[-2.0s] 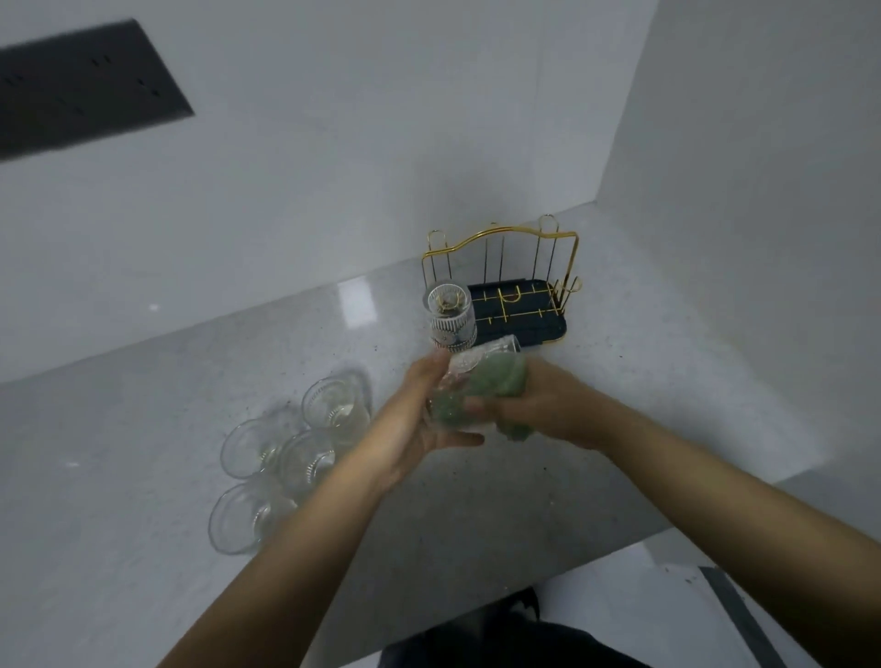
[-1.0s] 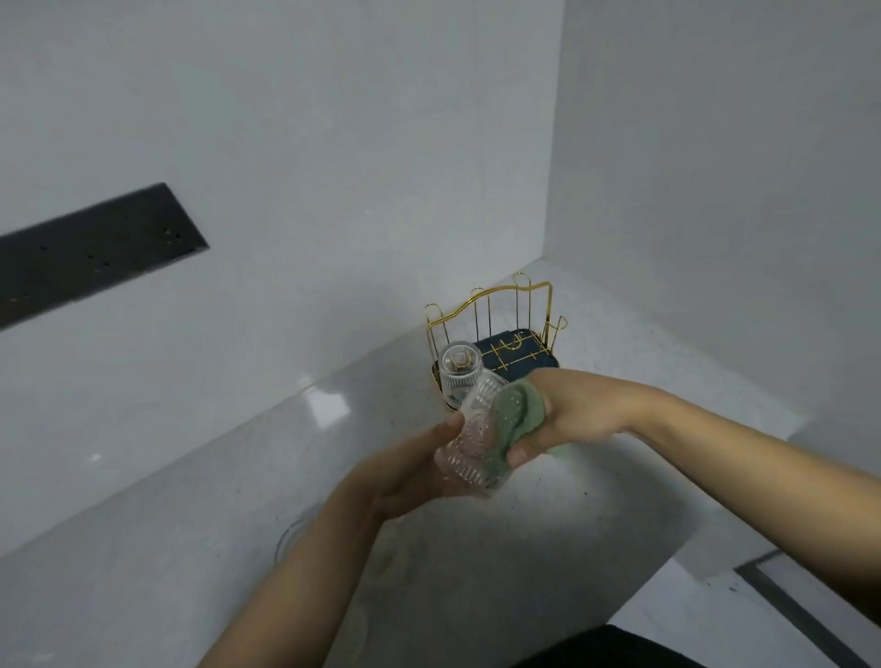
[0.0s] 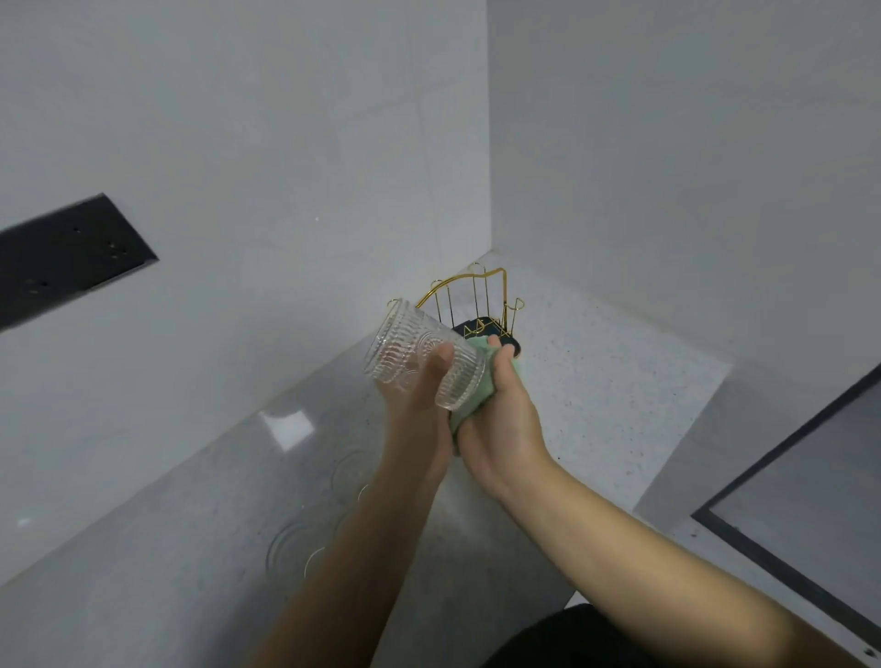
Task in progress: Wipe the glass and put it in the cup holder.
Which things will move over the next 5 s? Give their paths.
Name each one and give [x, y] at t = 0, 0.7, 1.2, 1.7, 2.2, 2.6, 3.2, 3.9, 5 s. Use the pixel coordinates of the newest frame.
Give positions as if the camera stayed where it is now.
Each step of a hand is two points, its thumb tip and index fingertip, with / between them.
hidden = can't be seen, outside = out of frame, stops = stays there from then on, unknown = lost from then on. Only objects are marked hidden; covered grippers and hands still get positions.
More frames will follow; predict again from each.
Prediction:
green cloth: [478, 377] [468, 376] [464, 419] [457, 405] [488, 371] [513, 323] [522, 301] [539, 305] [537, 320]
ribbed clear glass: [428, 358] [441, 434] [431, 461] [426, 428] [457, 404] [484, 355] [492, 329] [484, 303] [479, 337]
left hand: [454, 345]/[436, 321] [469, 429]/[468, 391] [424, 425]/[478, 441] [401, 417]/[458, 430] [440, 400]/[460, 401] [465, 349]/[494, 362] [517, 345]/[476, 321] [496, 287]/[456, 271] [500, 323]/[459, 305]
right hand: [505, 340]/[457, 336] [508, 341]/[457, 340] [471, 357]/[473, 411] [473, 342]/[466, 395] [502, 318]/[499, 369] [522, 278]/[524, 314] [528, 266]/[523, 290] [552, 277]/[536, 295] [549, 289]/[533, 307]

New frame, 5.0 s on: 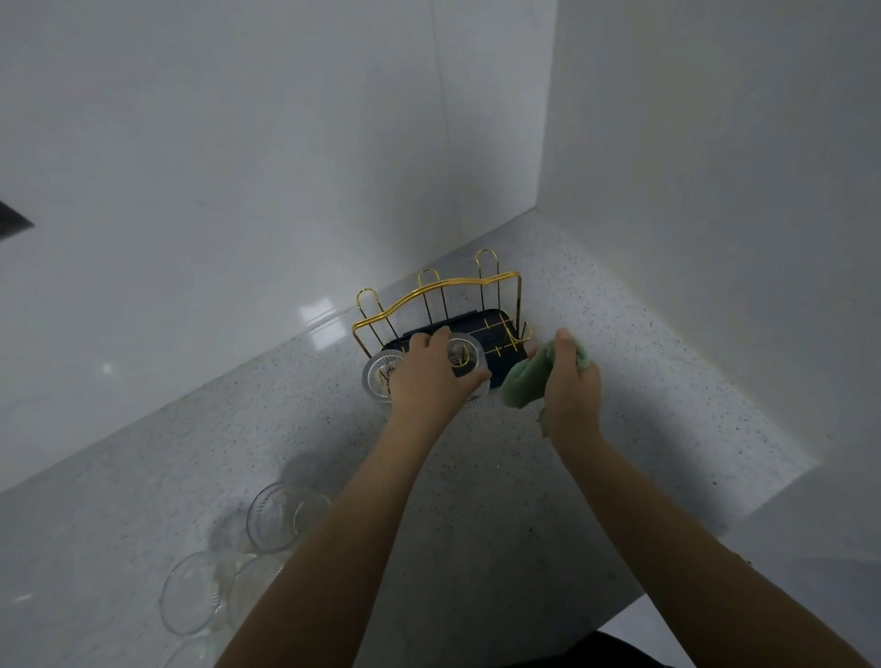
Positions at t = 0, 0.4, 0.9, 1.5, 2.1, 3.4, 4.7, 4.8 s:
green cloth: [534, 376] [480, 429] [349, 550] [357, 539] [309, 588] outside outside [297, 642]
ribbed clear glass: [463, 364] [447, 380] stops
ribbed clear glass: [285, 518] [285, 518] [282, 520] [278, 523] [250, 599] [143, 667] [178, 667] outside
left hand: [486, 362]/[442, 319] [418, 423]/[388, 388] [324, 533]/[284, 473] [302, 524]/[269, 462] [220, 551]/[290, 511] [182, 667]/[236, 578] [145, 649]/[259, 567] outside/[263, 596]
right hand: [565, 334]/[534, 356] [509, 382]/[483, 402] [374, 488]/[351, 523] [382, 490]/[363, 506] [284, 570]/[308, 481] outside/[235, 545] outside/[275, 558] [230, 653]/[295, 517]

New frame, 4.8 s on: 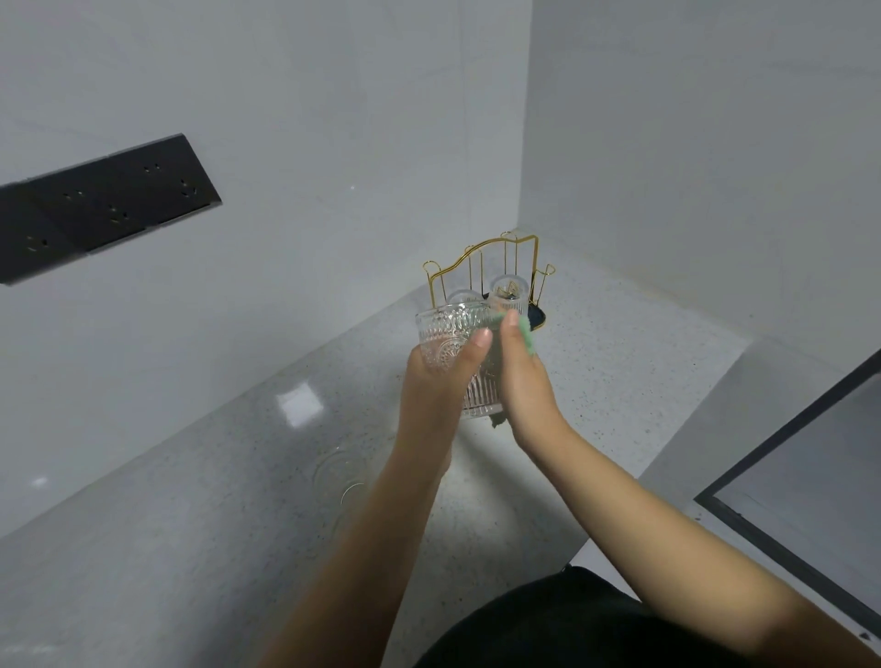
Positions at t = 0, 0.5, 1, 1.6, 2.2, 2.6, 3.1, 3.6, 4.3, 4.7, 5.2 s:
green cloth: [512, 344] [509, 345] [504, 346] [504, 345] [514, 338] [510, 328] [485, 395] [476, 415] [495, 382] [489, 376] [492, 370]
ribbed clear glass: [461, 359] [458, 359] [452, 360] [456, 356] [465, 358] [462, 360] [470, 402] [464, 422] [478, 379] [481, 374] [486, 369]
left hand: [484, 328]/[485, 328] [483, 326]/[476, 324] [485, 331]/[465, 326] [452, 322]/[470, 342] [448, 325]/[474, 330] [477, 324]/[471, 332] [481, 376]/[494, 385] [469, 365]/[511, 417] [460, 355]/[459, 349] [452, 339]/[475, 362] [459, 333]/[477, 349]
right hand: [503, 307]/[485, 298] [500, 309]/[485, 293] [490, 321]/[489, 296] [491, 325]/[497, 296] [505, 305]/[481, 304] [503, 304]/[505, 279] [469, 325]/[452, 377] [487, 451]/[445, 430] [475, 395]/[448, 376] [476, 412]/[462, 403] [474, 397]/[457, 384]

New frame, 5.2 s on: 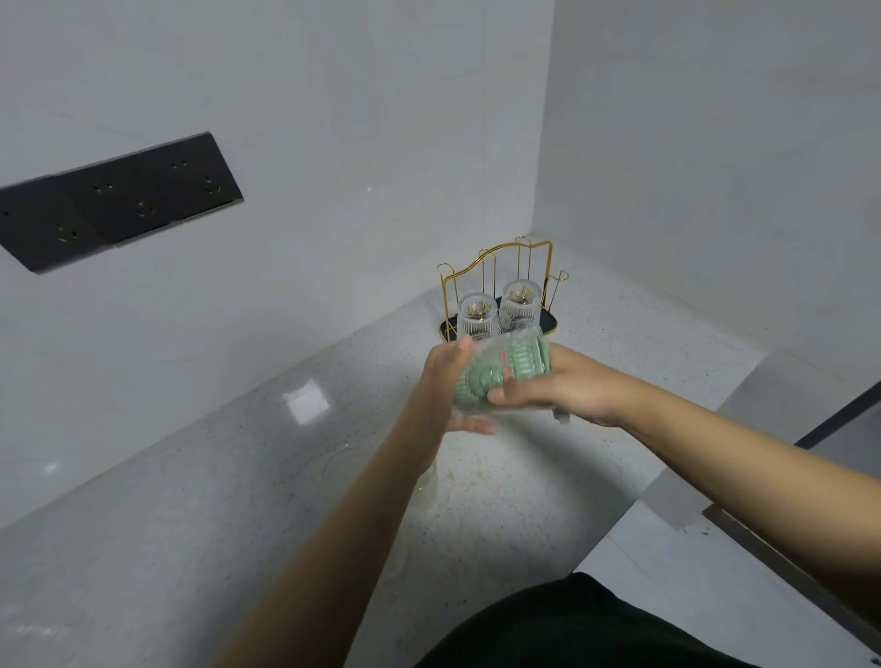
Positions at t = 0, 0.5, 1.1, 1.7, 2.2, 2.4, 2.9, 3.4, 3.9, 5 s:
green cloth: [507, 372] [523, 367] [509, 376] [516, 377] [515, 367] [514, 364] [504, 380] [528, 340] [505, 381] [506, 331]
ribbed clear glass: [500, 370] [501, 367] [503, 371] [502, 371] [505, 371] [500, 367] [494, 381] [487, 399] [450, 360] [484, 398]
left hand: [474, 334]/[491, 351] [486, 354]/[480, 340] [479, 332]/[513, 360] [477, 332]/[518, 377] [483, 336]/[518, 365] [484, 334]/[501, 348] [464, 345]/[514, 367] [495, 371]/[535, 377] [476, 336]/[494, 337] [509, 372]/[504, 354]
right hand: [488, 398]/[471, 384] [500, 385]/[475, 364] [493, 414]/[479, 398] [500, 408]/[486, 391] [500, 393]/[487, 382] [491, 388]/[475, 372] [493, 414]/[478, 403] [499, 393]/[505, 372] [510, 332]/[486, 317] [532, 296]/[483, 316]

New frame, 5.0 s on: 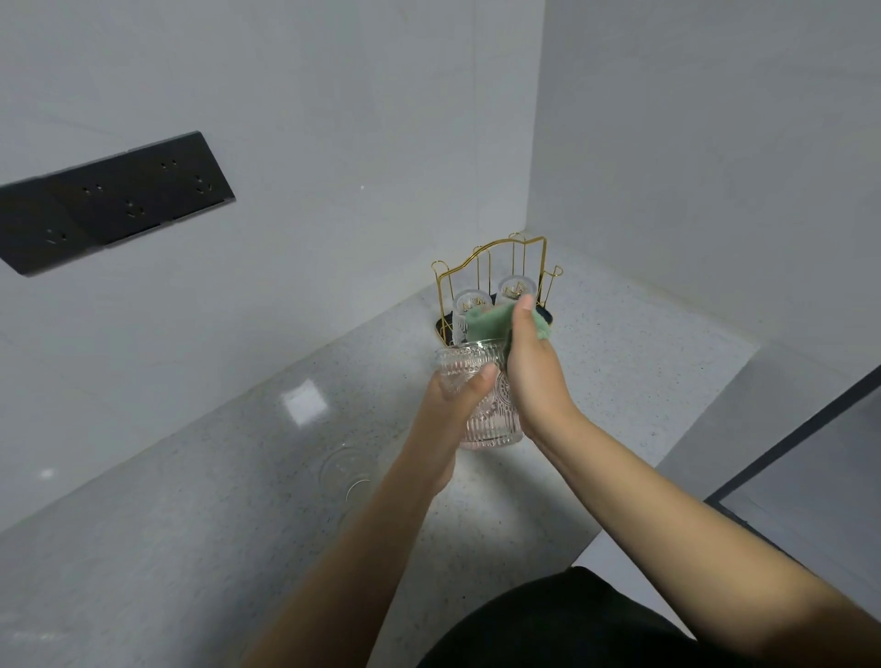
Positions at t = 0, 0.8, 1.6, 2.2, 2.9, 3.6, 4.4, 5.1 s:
green cloth: [500, 326] [522, 333] [537, 326] [548, 324] [594, 272] [602, 276] [615, 278] [603, 293]
ribbed clear glass: [479, 394] [481, 364] [491, 363] [503, 358] [552, 312] [564, 256] [552, 282] [554, 290]
left hand: [503, 367]/[498, 350] [464, 342]/[516, 366] [475, 346]/[504, 362] [514, 346]/[505, 350] [543, 294]/[567, 315] [586, 236]/[545, 226] [581, 272]/[544, 256] [564, 280]/[533, 270]
right hand: [525, 291]/[477, 312] [529, 278]/[519, 324] [530, 286]/[531, 331] [549, 282]/[551, 324] [588, 246]/[596, 271] [613, 248]/[602, 270] [627, 251]/[617, 265] [615, 264]/[605, 277]

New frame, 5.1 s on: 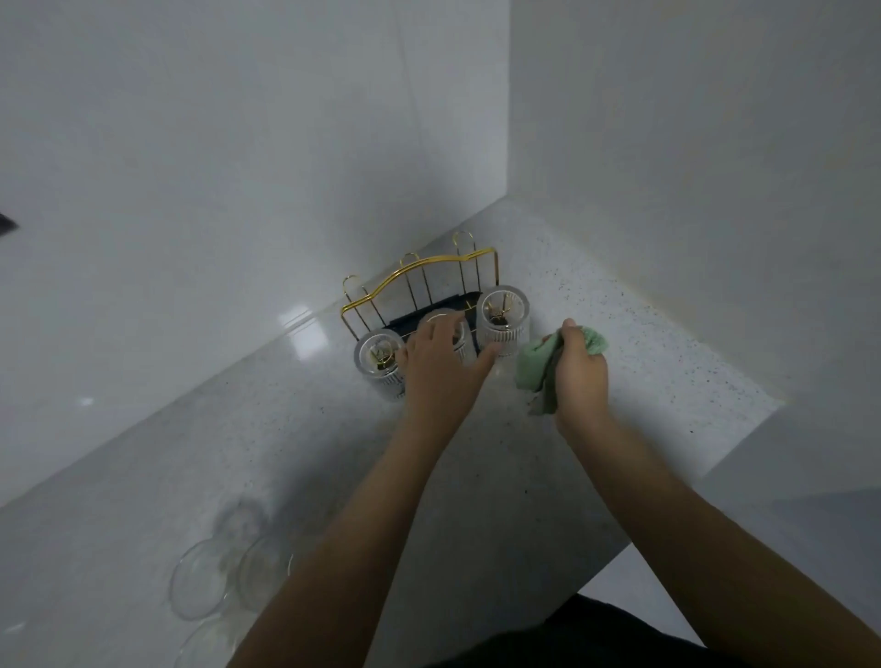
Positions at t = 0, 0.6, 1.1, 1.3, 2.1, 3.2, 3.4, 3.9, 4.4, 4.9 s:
green cloth: [545, 365] [383, 549] [333, 585] [329, 589] [306, 589] [320, 611] [289, 623] [254, 654] [257, 643] [251, 635]
ribbed clear glass: [268, 570] [268, 570] [268, 570] [272, 568] [278, 595] [246, 630] [258, 587] [224, 600] [211, 600] [209, 592]
left hand: [492, 341]/[458, 315] [337, 527]/[317, 491] [306, 584]/[268, 519] [309, 596]/[274, 515] [238, 605]/[252, 497] [207, 600]/[289, 544] [190, 558]/[261, 521] [209, 578]/[268, 529] [199, 582]/[255, 528] [188, 591]/[251, 515]
right hand: [569, 320]/[549, 343] [399, 490]/[379, 521] [348, 524]/[328, 560] [346, 529]/[326, 565] [277, 580]/[272, 523] [274, 595]/[261, 557] [254, 600]/[237, 560] [219, 635]/[211, 573] [207, 640]/[230, 545] [188, 655]/[226, 533]

